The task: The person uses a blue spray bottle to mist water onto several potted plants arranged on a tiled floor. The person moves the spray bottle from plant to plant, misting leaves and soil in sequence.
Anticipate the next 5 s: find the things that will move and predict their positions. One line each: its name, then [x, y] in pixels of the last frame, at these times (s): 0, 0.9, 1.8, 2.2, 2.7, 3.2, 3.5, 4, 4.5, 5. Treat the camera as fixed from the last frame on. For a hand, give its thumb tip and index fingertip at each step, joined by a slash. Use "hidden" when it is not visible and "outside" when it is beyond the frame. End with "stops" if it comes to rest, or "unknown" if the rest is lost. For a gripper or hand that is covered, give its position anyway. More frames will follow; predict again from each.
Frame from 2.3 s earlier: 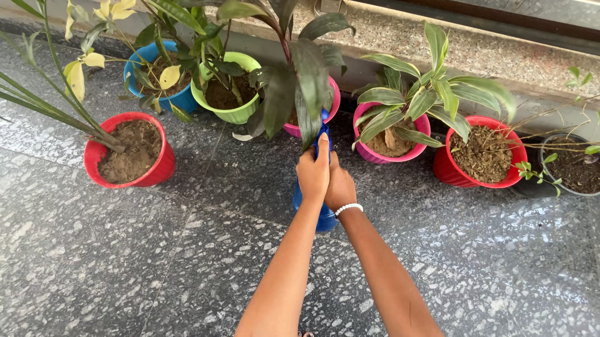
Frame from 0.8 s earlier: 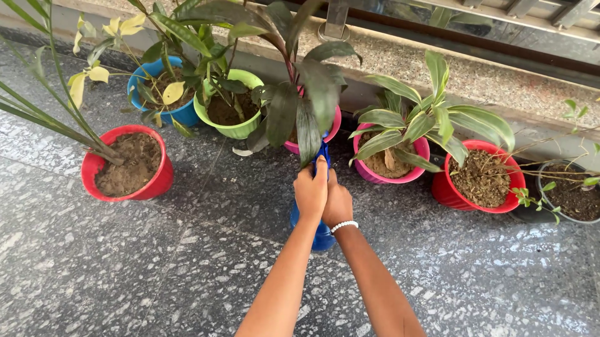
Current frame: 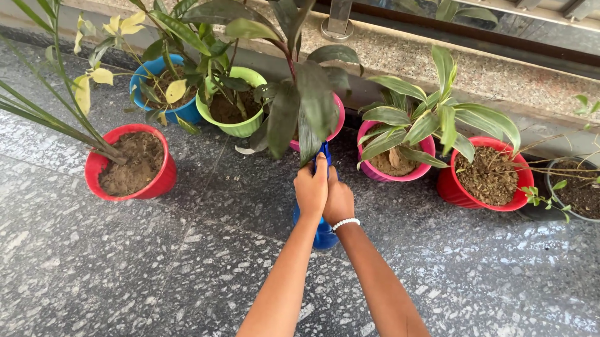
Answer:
blue spray bottle: [317, 198] [318, 198] [317, 198] [315, 199] [269, 197] [247, 176] stops
left hand: [321, 154]/[323, 166] [321, 155]/[324, 170] [321, 156]/[323, 167] [320, 158]/[321, 170] [270, 157]/[280, 172] [233, 136]/[250, 156] [242, 136]/[256, 154] [244, 132]/[257, 152] [246, 134]/[257, 150] [249, 134]/[258, 153]
right hand: [315, 185]/[326, 173] [316, 186]/[328, 174] [315, 187]/[327, 172] [314, 190]/[326, 174] [276, 194]/[288, 177] [250, 179]/[260, 161] [253, 176]/[263, 163] [253, 175]/[266, 162] [252, 174]/[267, 164] [254, 173]/[269, 167]

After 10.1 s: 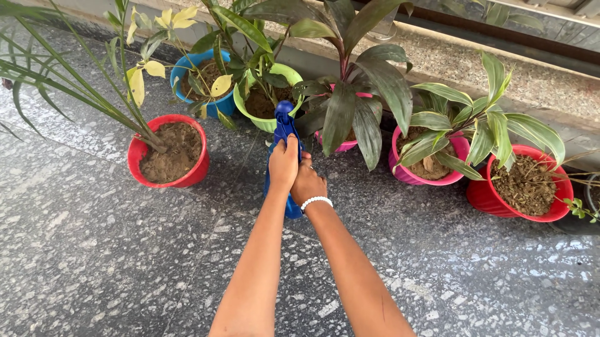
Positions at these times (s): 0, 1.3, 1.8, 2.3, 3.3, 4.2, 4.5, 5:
blue spray bottle: [285, 167] [284, 168] [285, 168] [300, 178] [352, 194] stops
left hand: [291, 132]/[299, 146] [291, 132]/[298, 150] [292, 135]/[299, 151] [320, 148]/[321, 163] [363, 155]/[367, 172] stops
right hand: [289, 172]/[305, 162] [291, 174]/[308, 161] [289, 174]/[305, 165] [310, 180]/[324, 172] [352, 189]/[364, 178] stops

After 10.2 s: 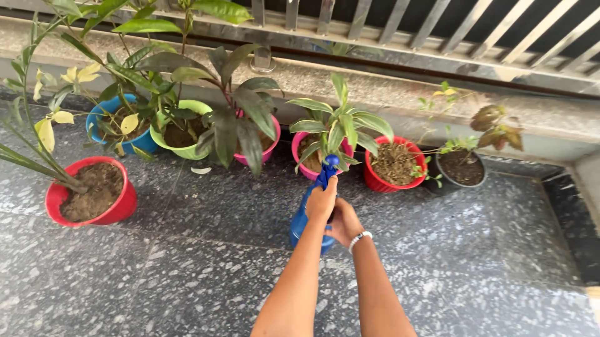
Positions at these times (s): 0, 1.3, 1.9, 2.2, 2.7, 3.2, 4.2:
blue spray bottle: [315, 211] [331, 218] stops
left hand: [334, 175]/[324, 190] [365, 189]/[343, 200] [368, 192]/[350, 199] [368, 189]/[346, 198] [368, 190]/[349, 198] [365, 189]/[347, 199] [365, 186]/[343, 198]
right hand: [333, 197]/[320, 199] [351, 187]/[335, 198] [353, 187]/[337, 195] [352, 187]/[335, 195] [353, 186]/[338, 194] [353, 185]/[336, 197] [349, 188]/[334, 197]

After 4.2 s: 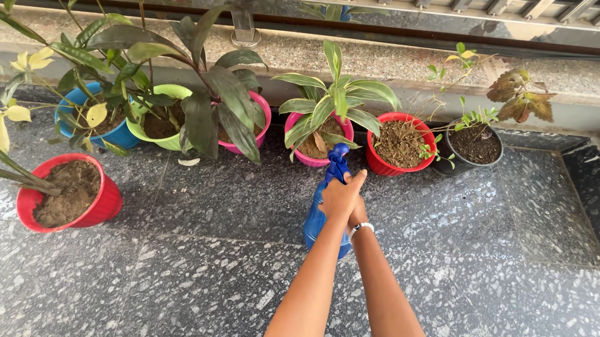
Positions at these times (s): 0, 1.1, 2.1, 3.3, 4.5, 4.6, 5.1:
blue spray bottle: [329, 207] [331, 206] [386, 217] [387, 214] stops
left hand: [366, 172]/[342, 185] [367, 169]/[344, 184] [443, 200]/[399, 193] [432, 190]/[401, 191] [410, 179]/[403, 190] [409, 181]/[403, 193] [427, 181]/[410, 198]
right hand: [348, 175]/[332, 185] [351, 175]/[336, 182] [418, 188]/[395, 188] [413, 189]/[392, 195] [421, 187]/[391, 195] [422, 187]/[393, 195] [421, 189]/[400, 191]

